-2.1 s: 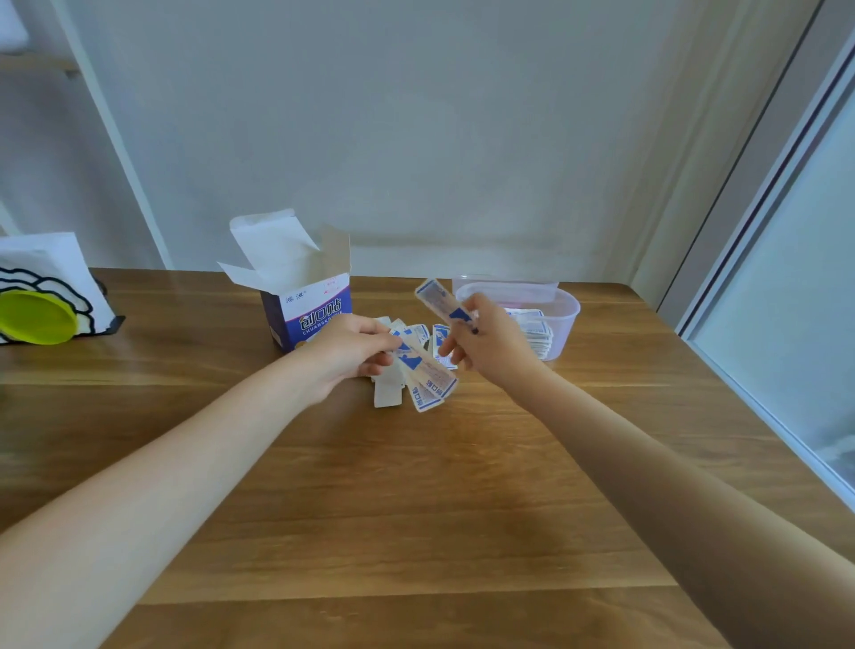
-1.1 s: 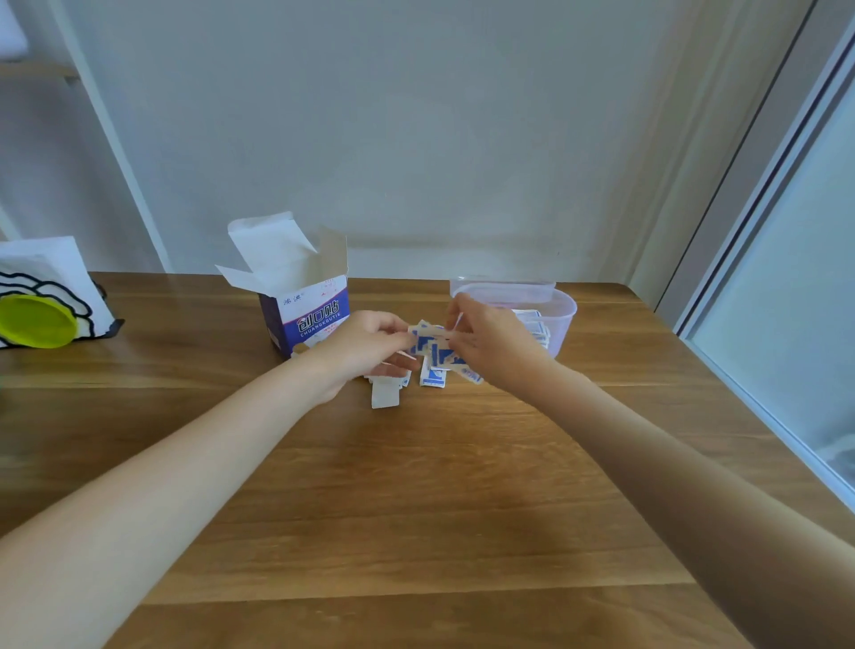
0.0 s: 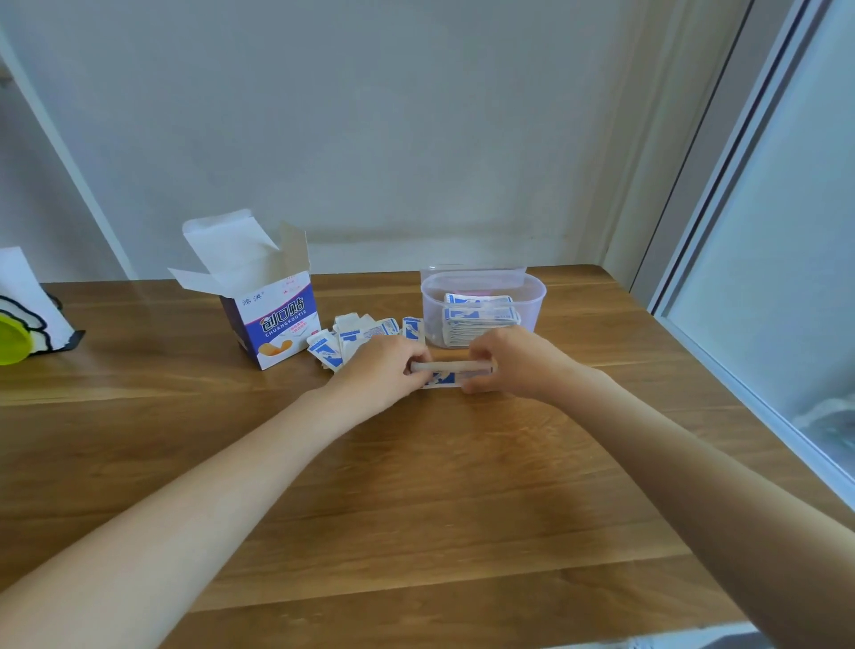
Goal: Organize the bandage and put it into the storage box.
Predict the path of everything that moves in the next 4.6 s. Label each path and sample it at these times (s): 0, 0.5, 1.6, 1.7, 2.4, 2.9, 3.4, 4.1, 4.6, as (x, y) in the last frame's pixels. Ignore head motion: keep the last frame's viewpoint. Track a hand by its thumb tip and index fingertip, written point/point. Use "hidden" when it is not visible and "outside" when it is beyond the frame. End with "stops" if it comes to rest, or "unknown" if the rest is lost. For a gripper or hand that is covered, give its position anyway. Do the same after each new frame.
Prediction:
bunch of blue-and-white wrapped bandages: (449, 372) (432, 360) (485, 299) (484, 299) (476, 300) stops
bunch of blue-and-white wrapped bandages: hidden hidden hidden hidden (404, 337) (417, 363) (416, 362) (428, 334) (431, 354)
left hand: (434, 368)/(432, 374) (399, 347)/(420, 328) (448, 271)/(451, 296) (449, 273)/(453, 296) (361, 361)/(385, 344) (348, 364)/(354, 348) (368, 336)/(364, 302) (381, 329)/(372, 321) (363, 315)/(360, 308)
right hand: (459, 382)/(475, 373) (455, 357)/(442, 350) (514, 287)/(522, 296) (514, 287)/(517, 295) (385, 370)/(383, 353) (422, 371)/(431, 378) (421, 373)/(424, 356) (426, 330)/(420, 329) (422, 351)/(426, 341)

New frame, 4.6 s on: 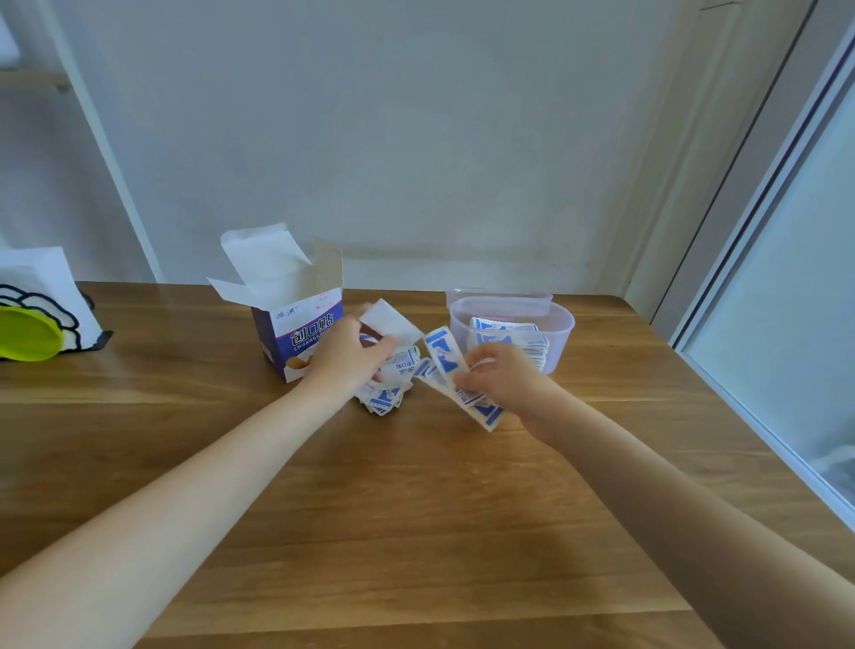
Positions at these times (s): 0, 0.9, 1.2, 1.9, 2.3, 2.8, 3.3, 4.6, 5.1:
bunch of blue-and-white wrapped bandages: (458, 379) (473, 346) (478, 342) (476, 362) (476, 387) (484, 351) (451, 372) (450, 399) (488, 300)
left hand: (393, 335)/(390, 327) (418, 330)/(422, 327) (423, 350)/(428, 348) (438, 357)/(441, 355) (403, 359)/(401, 349) (443, 362)/(438, 358) (420, 371)/(422, 360) (425, 391)/(431, 390) (447, 289)/(445, 283)
right hand: (450, 375)/(454, 365) (466, 342)/(460, 337) (476, 335)/(474, 333) (472, 354)/(462, 352) (483, 396)/(470, 372) (492, 352)/(498, 336) (478, 329)/(485, 349) (481, 392)/(462, 386) (522, 292)/(529, 283)

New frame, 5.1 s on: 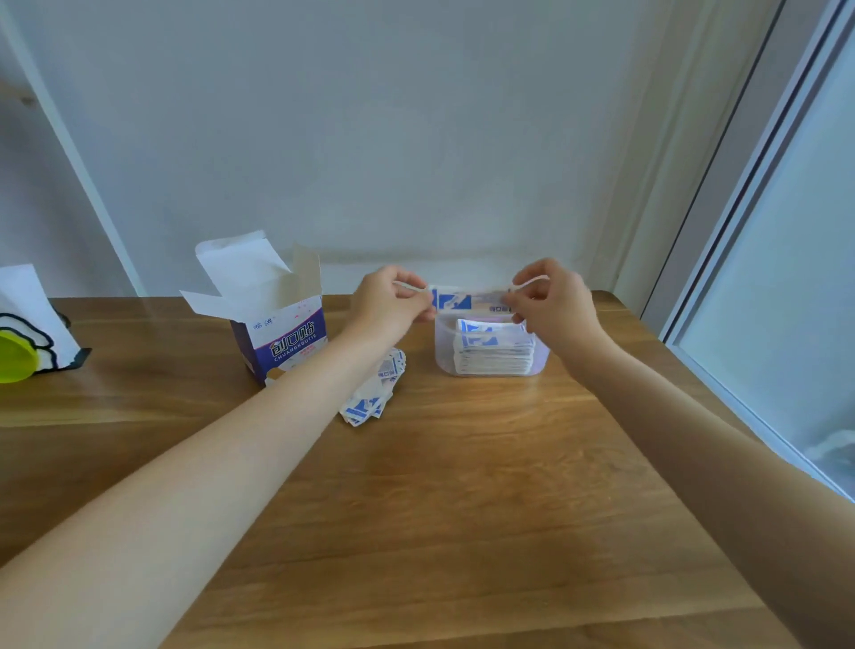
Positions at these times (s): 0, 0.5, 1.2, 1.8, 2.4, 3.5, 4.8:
bunch of blue-and-white wrapped bandages: (470, 301) (488, 320) (489, 325) stops
bunch of blue-and-white wrapped bandages: hidden hidden hidden (391, 392) (416, 389) (429, 364) (439, 419)
left hand: (428, 291)/(426, 285) (453, 306)/(458, 305) (394, 307)/(404, 321) (373, 403)/(381, 377) (382, 376)/(373, 373) (393, 360)/(396, 363) (420, 427)/(415, 420)
right hand: (505, 291)/(511, 282) (526, 305)/(522, 309) (428, 313)/(431, 325) (409, 399)/(405, 384) (421, 379)/(424, 387) (429, 364)/(422, 371) (453, 422)/(452, 405)

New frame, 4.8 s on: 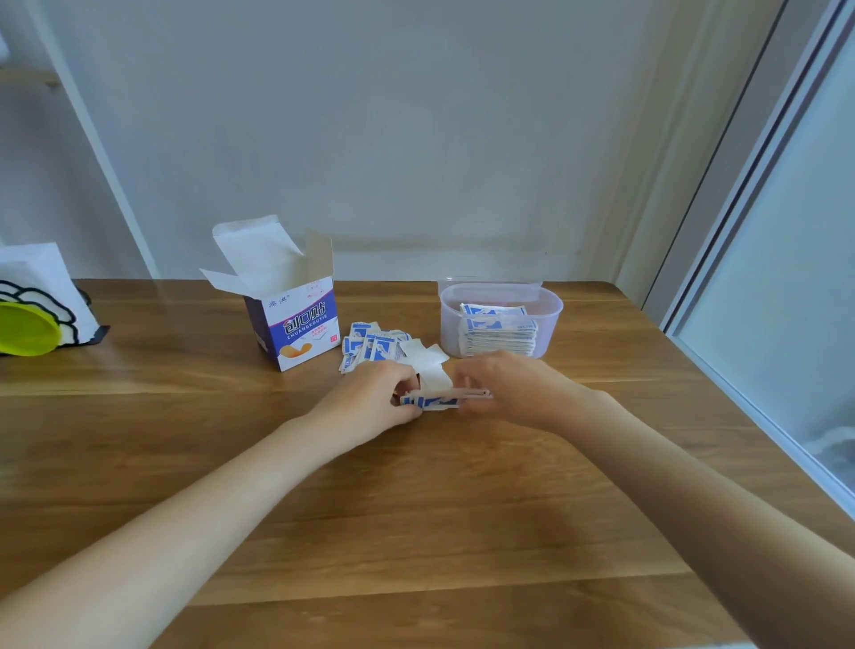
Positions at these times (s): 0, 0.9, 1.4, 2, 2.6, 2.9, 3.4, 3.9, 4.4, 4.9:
bunch of blue-and-white wrapped bandages: (444, 397) (474, 292) (499, 305) (508, 309) (495, 312) stops
bunch of blue-and-white wrapped bandages: hidden hidden hidden hidden (412, 359) (425, 366) (429, 372) (427, 364) (428, 365) (424, 373)
left hand: (426, 404)/(421, 397) (443, 290)/(444, 277) (486, 293)/(468, 300) (490, 277)/(470, 300) (374, 370)/(395, 362) (377, 368)/(394, 360) (421, 370)/(427, 361) (411, 356)/(412, 353) (402, 364)/(403, 352) (406, 360)/(408, 365)
right hand: (457, 400)/(457, 385) (507, 283)/(495, 276) (531, 302)/(522, 301) (548, 289)/(551, 307) (399, 382)/(394, 367) (421, 369)/(438, 375) (448, 365)/(434, 351) (437, 360)/(442, 358) (429, 356)/(431, 368) (426, 371)/(423, 360)

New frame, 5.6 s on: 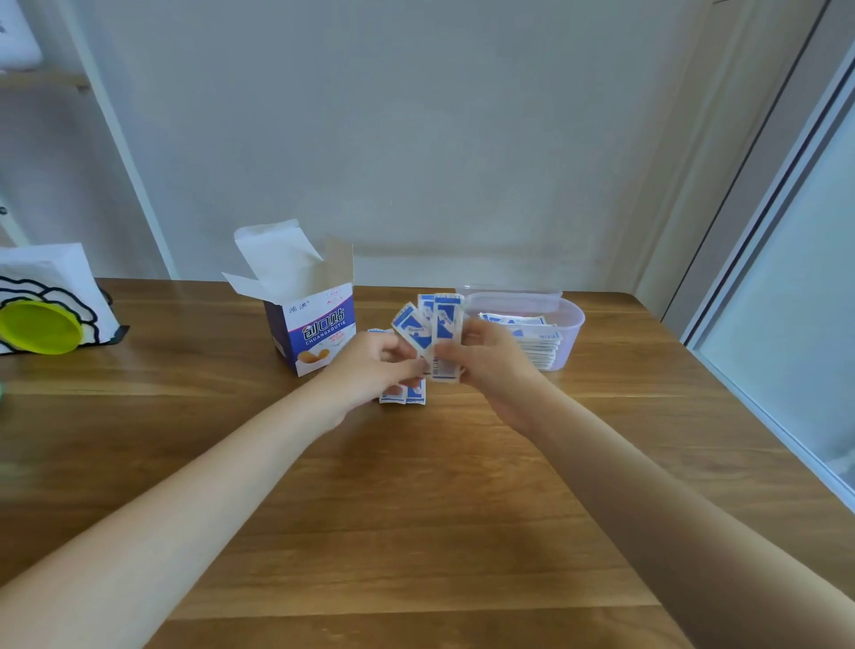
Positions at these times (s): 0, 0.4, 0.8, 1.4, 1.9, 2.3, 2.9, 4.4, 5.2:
bunch of blue-and-white wrapped bandages: (437, 335) (450, 384) (451, 380) (451, 375) (454, 376) (452, 350) (458, 392) (432, 358) (462, 327)
left hand: (428, 359)/(425, 358) (418, 375)/(384, 356) (394, 372)/(386, 359) (414, 348)/(410, 340) (405, 348)/(410, 349) (445, 359)/(446, 361) (399, 382)/(379, 352) (418, 361)/(408, 347) (402, 381)/(420, 392)
right hand: (435, 343)/(433, 332) (474, 385)/(453, 371) (465, 380)/(447, 356) (463, 379)/(443, 346) (464, 376)/(458, 368) (455, 343)/(447, 347) (472, 384)/(455, 376) (432, 360)/(421, 360) (458, 333)/(461, 296)

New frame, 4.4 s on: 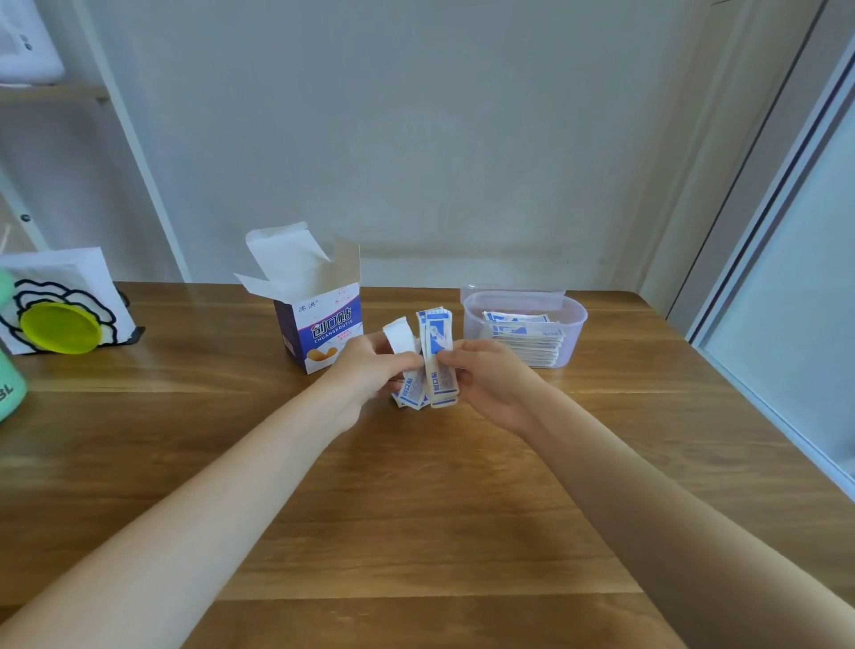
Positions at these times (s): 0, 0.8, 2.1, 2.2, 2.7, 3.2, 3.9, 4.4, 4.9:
bunch of blue-and-white wrapped bandages: (437, 355) (466, 324) (471, 407) (470, 407) (473, 399) (469, 401) (475, 388) (488, 356) (521, 298)
left hand: (423, 358)/(414, 345) (408, 377)/(425, 387) (451, 405)/(447, 397) (452, 411)/(452, 401) (442, 401)/(452, 380) (437, 390)/(451, 359) (441, 374)/(447, 358) (453, 350)/(458, 345) (491, 279)/(492, 282)
right hand: (437, 356)/(426, 357) (462, 330)/(465, 294) (496, 411)/(491, 391) (498, 409)/(494, 401) (507, 389)/(492, 379) (497, 398)/(484, 394) (504, 378)/(494, 378) (523, 354)/(511, 350) (562, 291)/(551, 294)

